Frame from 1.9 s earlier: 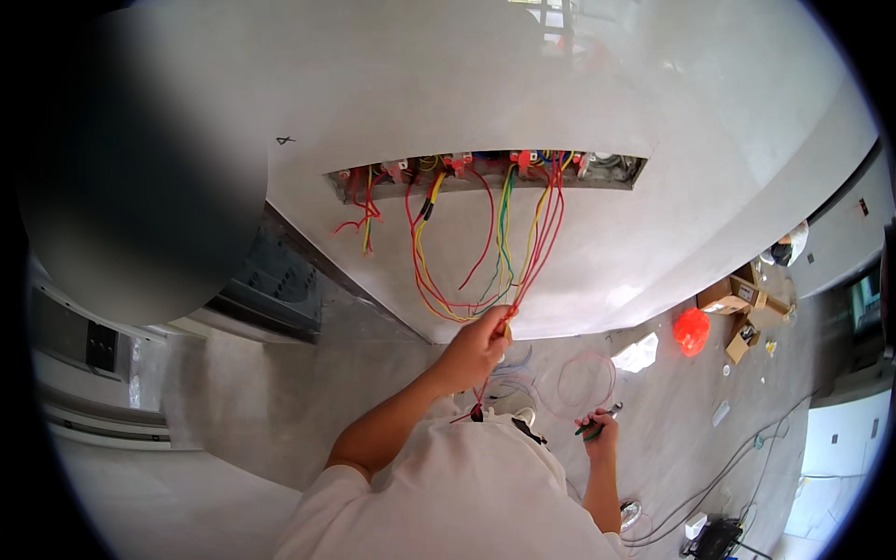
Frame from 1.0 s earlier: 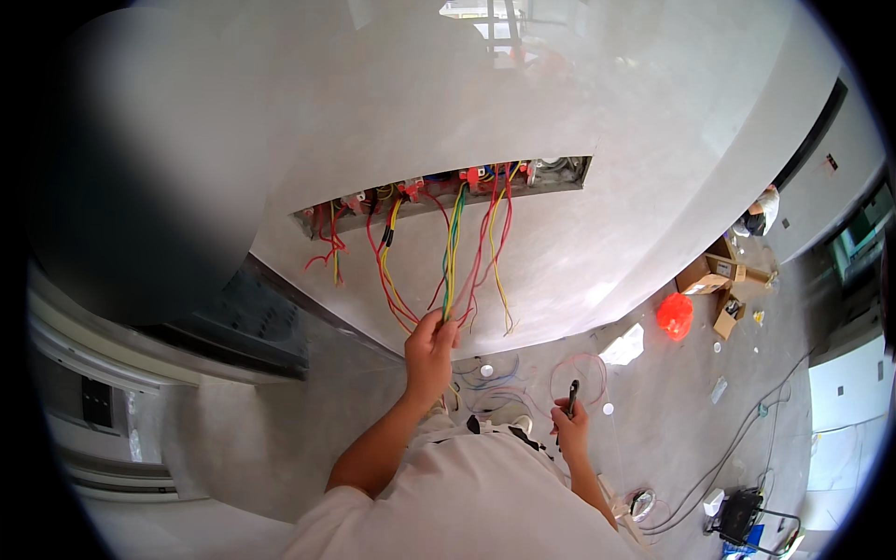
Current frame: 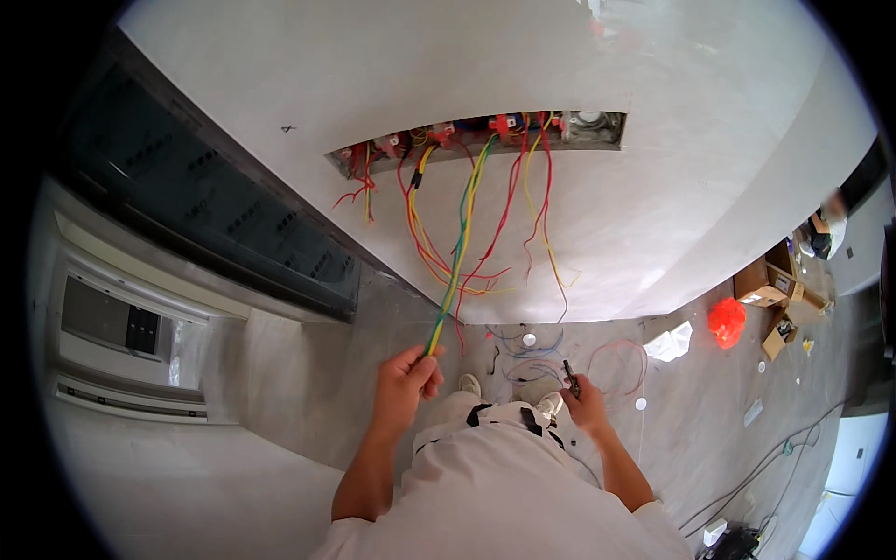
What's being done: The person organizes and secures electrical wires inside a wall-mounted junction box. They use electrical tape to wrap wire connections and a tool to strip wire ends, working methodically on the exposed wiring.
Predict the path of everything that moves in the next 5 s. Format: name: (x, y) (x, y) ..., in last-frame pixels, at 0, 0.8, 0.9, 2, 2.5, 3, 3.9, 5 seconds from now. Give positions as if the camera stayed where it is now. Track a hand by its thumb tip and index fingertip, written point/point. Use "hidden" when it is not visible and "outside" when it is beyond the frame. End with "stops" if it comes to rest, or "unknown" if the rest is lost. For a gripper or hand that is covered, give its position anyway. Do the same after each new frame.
black-handled pliers: (573, 381) (510, 401) (496, 400) hidden hidden hidden (493, 376) (522, 342)
green and yellow wire bundle: (461, 249) (403, 266) (401, 269) (421, 238) (428, 219) (490, 269) (473, 271) (496, 250)
left hand: (430, 360)/(440, 354) (420, 369)/(434, 374) (421, 373)/(434, 378) (463, 366)/(473, 367) (482, 354)/(490, 361) (463, 363)/(470, 368) (447, 384)/(451, 373) (494, 388)/(493, 393)
right hand: (564, 390)/(569, 382) (495, 403)/(498, 398) (481, 398)/(483, 392) unknown

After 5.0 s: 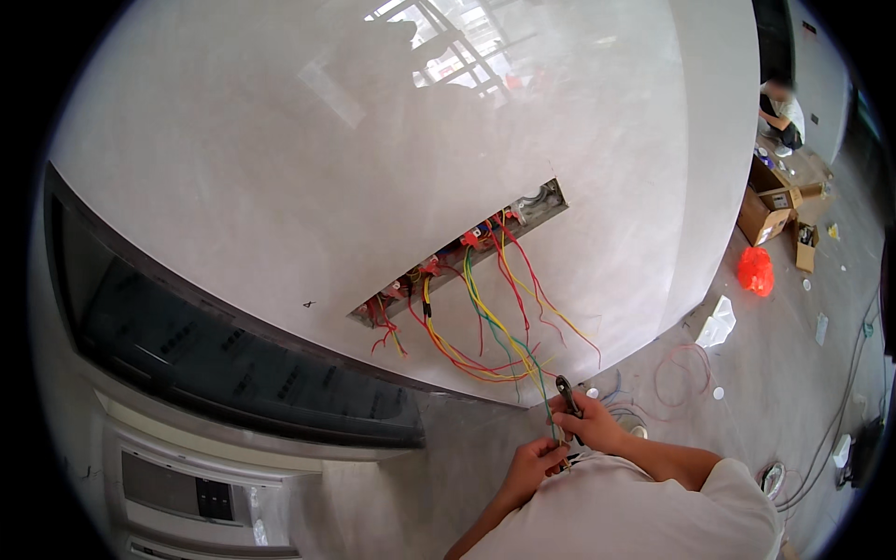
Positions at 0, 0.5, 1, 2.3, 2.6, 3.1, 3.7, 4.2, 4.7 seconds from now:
black-handled pliers: (570, 400) (582, 395) (588, 401) hidden hidden hidden hidden hidden hidden
green and yellow wire bundle: (510, 340) (513, 340) (526, 331) hidden hidden hidden hidden hidden hidden
left hand: (564, 448)/(566, 453) (567, 445)/(566, 444) (510, 366)/(501, 344) (518, 313)/(530, 308) (520, 310)/(533, 305) (514, 314)/(522, 308) (514, 312)/(525, 306) (513, 320)/(516, 306) (536, 334)/(537, 322)
right hand: (556, 417)/(553, 408) (566, 415)/(567, 405) (574, 414)/(574, 406) (588, 366)/(591, 357) (592, 366)/(596, 358) (595, 365)/(598, 358) (591, 365)/(593, 359) (559, 361)/(561, 355) (475, 377)/(477, 372)

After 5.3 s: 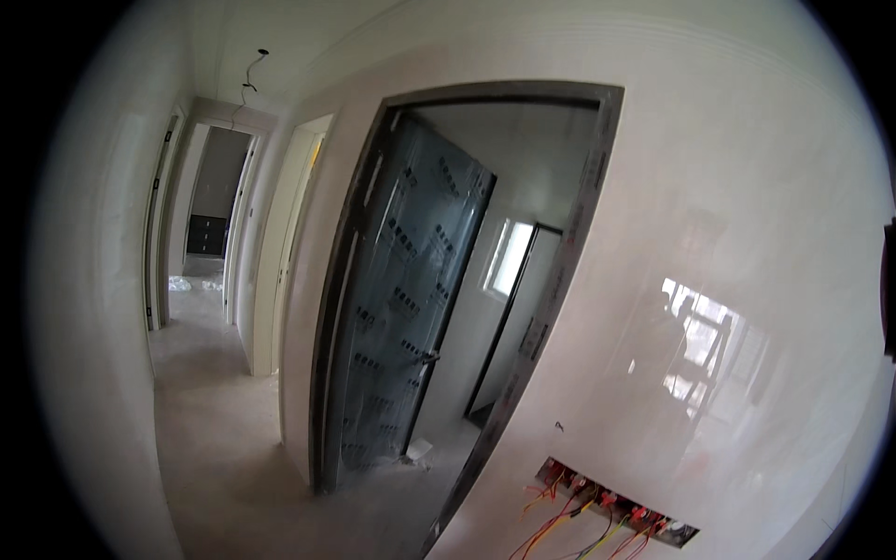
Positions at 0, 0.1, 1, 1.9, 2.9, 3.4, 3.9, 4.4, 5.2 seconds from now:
black-handled pliers: hidden hidden outside (624, 544) (609, 547) (604, 552) outside outside outside
green and yellow wire bundle: (599, 539) outside outside (592, 551) (591, 542) (594, 538) (584, 541) (579, 531) (582, 543)
left hand: outside outside outside outside outside/(588, 547) (581, 551)/(583, 547) (579, 554)/(580, 550) (545, 547)/(549, 539) outside/(546, 558)
right hand: outside outside outside (608, 535)/(615, 530) (588, 550)/(593, 542) (593, 553)/(598, 553) outside outside outside

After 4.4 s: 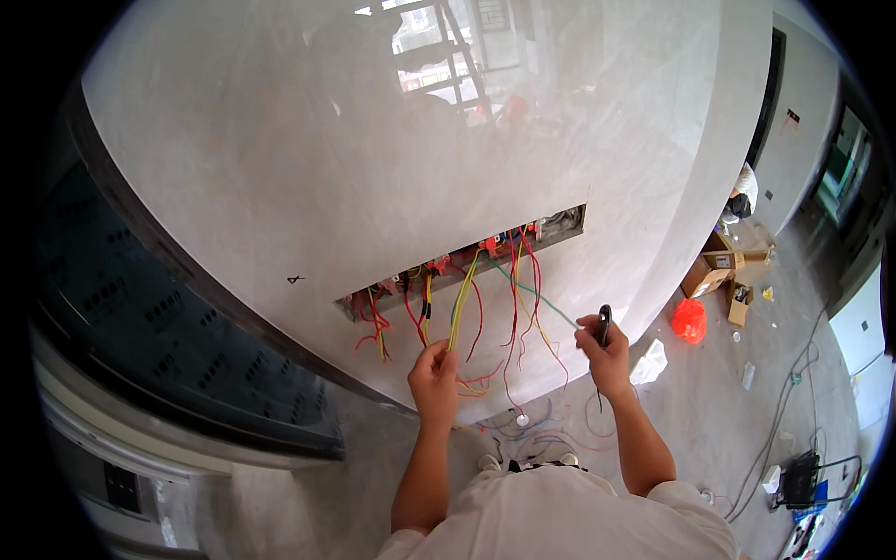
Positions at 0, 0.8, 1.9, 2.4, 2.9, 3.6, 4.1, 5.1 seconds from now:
black-handled pliers: (603, 332) (514, 361) (513, 338) (527, 341) (560, 376) (580, 397) (577, 397) (576, 418)
green and yellow wire bundle: (461, 311) (477, 322) (480, 325) (489, 312) (506, 317) (517, 313) (516, 316) (499, 316)
red and yellow wire bundle with black tape: (421, 330) (421, 330) (421, 330) (421, 330) (421, 330) (421, 330) (421, 330) (440, 360)
left hand: (453, 355)/(448, 343) (467, 372)/(467, 364) (475, 377)/(473, 370) (481, 369)/(480, 365) (504, 353)/(492, 349) (495, 360)/(486, 342) (481, 359)/(476, 356) (433, 367)/(443, 362)
right hand: (578, 334)/(578, 324) (493, 377)/(483, 358) (500, 344)/(503, 333) (510, 351)/(518, 347) (538, 385)/(538, 368) (562, 402)/(563, 389) (558, 405)/(558, 394) (573, 425)/(576, 416)

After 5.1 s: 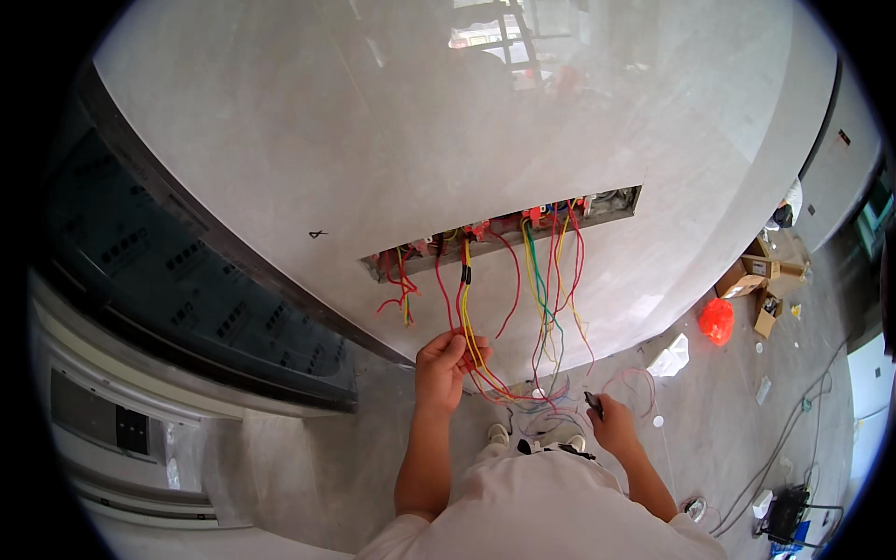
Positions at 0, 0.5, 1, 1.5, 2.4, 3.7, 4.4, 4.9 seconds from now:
black-handled pliers: (595, 406) (579, 411) (542, 380) (497, 321) (523, 348) (588, 410) (613, 495) hidden
red and yellow wire bundle with black tape: (468, 336) (465, 339) (468, 338) (474, 319) (491, 320) (448, 324) stops
left hand: (458, 336)/(470, 332) (463, 348)/(471, 342) (470, 358)/(471, 346) (457, 352)/(464, 346) (487, 343)/(468, 323) (520, 396)/(516, 390) (526, 408)/(526, 405) (513, 390)/(511, 387)
right hand: (590, 413)/(595, 404) (578, 419)/(582, 408) (528, 387)/(529, 371) (480, 331)/(486, 324) (509, 357)/(517, 352) (582, 411)/(581, 406) (608, 496)/(604, 484) (576, 467)/(575, 454)

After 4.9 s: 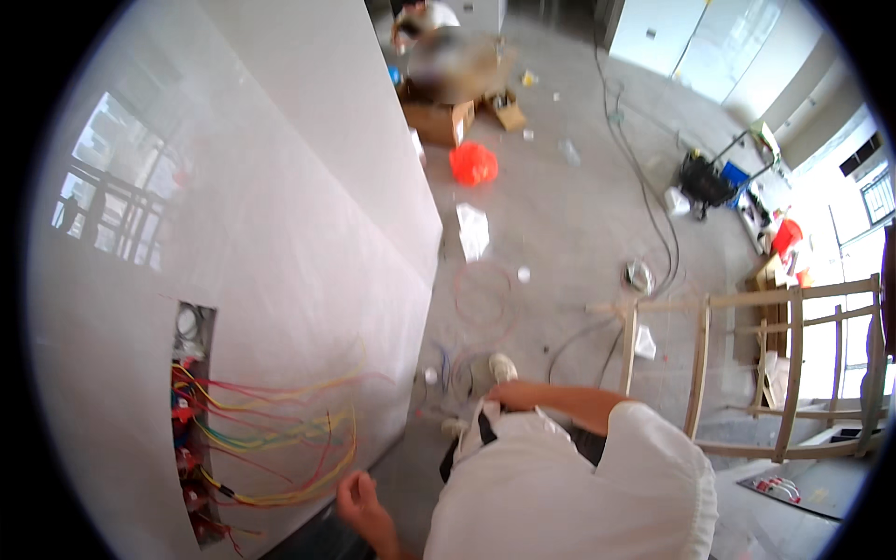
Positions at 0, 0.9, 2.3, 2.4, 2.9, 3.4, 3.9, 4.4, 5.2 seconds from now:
red and yellow wire bundle with black tape: (273, 498) (272, 496) hidden hidden hidden hidden (266, 515) (278, 506) (295, 500)
left hand: (361, 477)/(359, 473) (254, 502)/(239, 503) (369, 439)/(350, 430) (399, 429)/(378, 419) (378, 428)/(363, 419) (335, 491)/(328, 489) (301, 496)/(280, 486) (227, 502)/(215, 496) (216, 480)/(210, 471)
right hand: (502, 407)/(489, 402) (420, 410)/(404, 406) (413, 410)/(405, 400) (436, 411)/(425, 401) (401, 405)/(400, 395) (338, 451)/(327, 452) (290, 482)/(285, 476) (228, 455)/(212, 449) (217, 430)/(216, 425)

